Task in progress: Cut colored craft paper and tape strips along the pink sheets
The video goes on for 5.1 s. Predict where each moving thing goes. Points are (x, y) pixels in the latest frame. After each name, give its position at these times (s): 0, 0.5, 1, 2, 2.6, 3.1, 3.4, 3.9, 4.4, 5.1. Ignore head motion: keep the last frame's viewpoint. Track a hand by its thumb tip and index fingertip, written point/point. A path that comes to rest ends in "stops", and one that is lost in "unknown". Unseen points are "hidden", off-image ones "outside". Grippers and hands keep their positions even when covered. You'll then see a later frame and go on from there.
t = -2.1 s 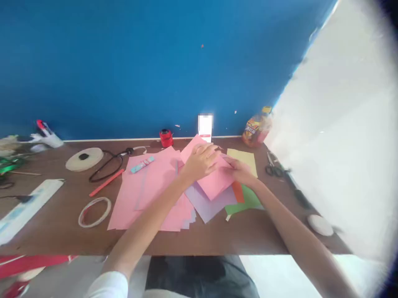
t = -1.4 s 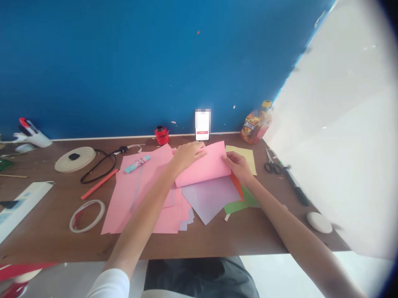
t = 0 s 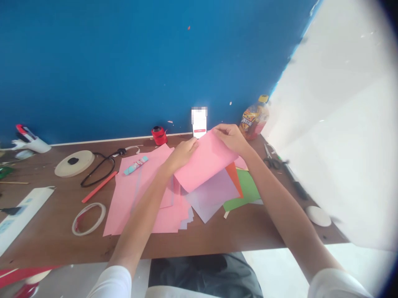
pink paper sheet: (205, 161) (210, 157) (208, 156) (208, 163) (207, 163) (202, 149) (200, 148) (201, 155) (210, 177) (216, 189)
left hand: (199, 142)/(194, 150) (199, 143)/(195, 151) (197, 146)/(194, 155) (191, 157)/(192, 158) (194, 156)/(192, 157) (184, 146)/(187, 151) (183, 147)/(186, 151) (194, 142)/(193, 131) (197, 151)/(209, 141) (203, 167)/(196, 171)
right hand: (214, 130)/(211, 135) (220, 127)/(219, 133) (220, 128)/(216, 128) (204, 157)/(202, 144) (224, 148)/(231, 138) (222, 141)/(230, 132) (219, 138)/(216, 147) (214, 140)/(218, 147) (208, 147)/(209, 154) (203, 169)/(209, 172)

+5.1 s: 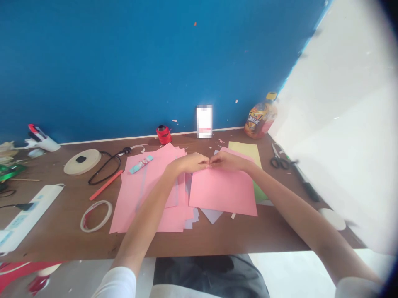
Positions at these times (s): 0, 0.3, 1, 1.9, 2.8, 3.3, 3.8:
pink paper sheet: (223, 189) (224, 190) (214, 180) (217, 174) (224, 173) (228, 170) (217, 164)
black-handled scissors: (277, 158) (277, 158) (277, 158) (277, 158) (277, 158) (278, 157) (258, 152)
left hand: (209, 166)/(202, 171) (204, 170)/(200, 172) (189, 165)/(184, 168) (189, 169)/(195, 163) (196, 172)/(207, 163) (204, 166)/(201, 166) (191, 161)/(190, 154)
right hand: (209, 168)/(214, 172) (212, 170)/(213, 175) (223, 155)/(230, 159) (229, 147)/(234, 152) (232, 148)/(232, 150) (276, 151)/(275, 148) (254, 152)/(254, 148)

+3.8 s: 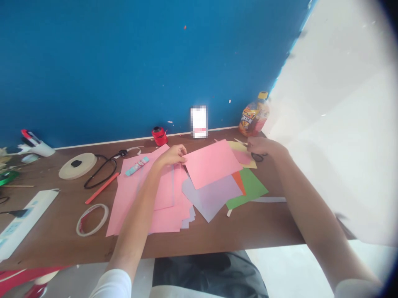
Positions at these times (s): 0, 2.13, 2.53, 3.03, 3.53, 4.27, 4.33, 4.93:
pink paper sheet: (212, 163) (206, 157) (207, 157) (206, 157) (212, 156) (213, 156) (213, 155) (205, 148)
black-handled scissors: (251, 151) (227, 144) (228, 145) (228, 148) (226, 148) (230, 150) stops
left hand: (187, 162)/(186, 154) (182, 155)/(187, 156) (186, 154)/(189, 157) (185, 154)/(189, 155) (196, 156)/(200, 156) (201, 169)/(203, 161) (201, 167)/(202, 162) (197, 157)/(200, 158)
right hand: (249, 151)/(249, 147) (232, 151)/(234, 151) (239, 146)/(232, 149) (230, 155)/(225, 145) (220, 160)/(219, 147) (220, 159)/(223, 154) (220, 159)/(224, 154) (222, 155)/(224, 145)

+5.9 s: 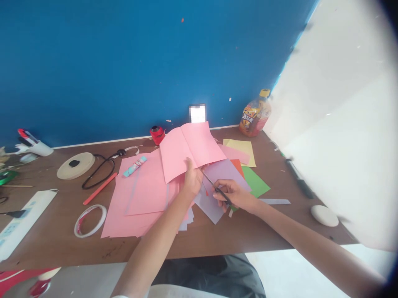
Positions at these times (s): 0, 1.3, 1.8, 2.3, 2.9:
black-handled scissors: (215, 188) (207, 180) stops
left hand: (187, 156)/(197, 150) (189, 160)/(213, 168) (189, 160)/(211, 165) (189, 160)/(209, 162) (188, 160)/(208, 159)
right hand: (211, 197)/(213, 194) (202, 188)/(203, 184) stops

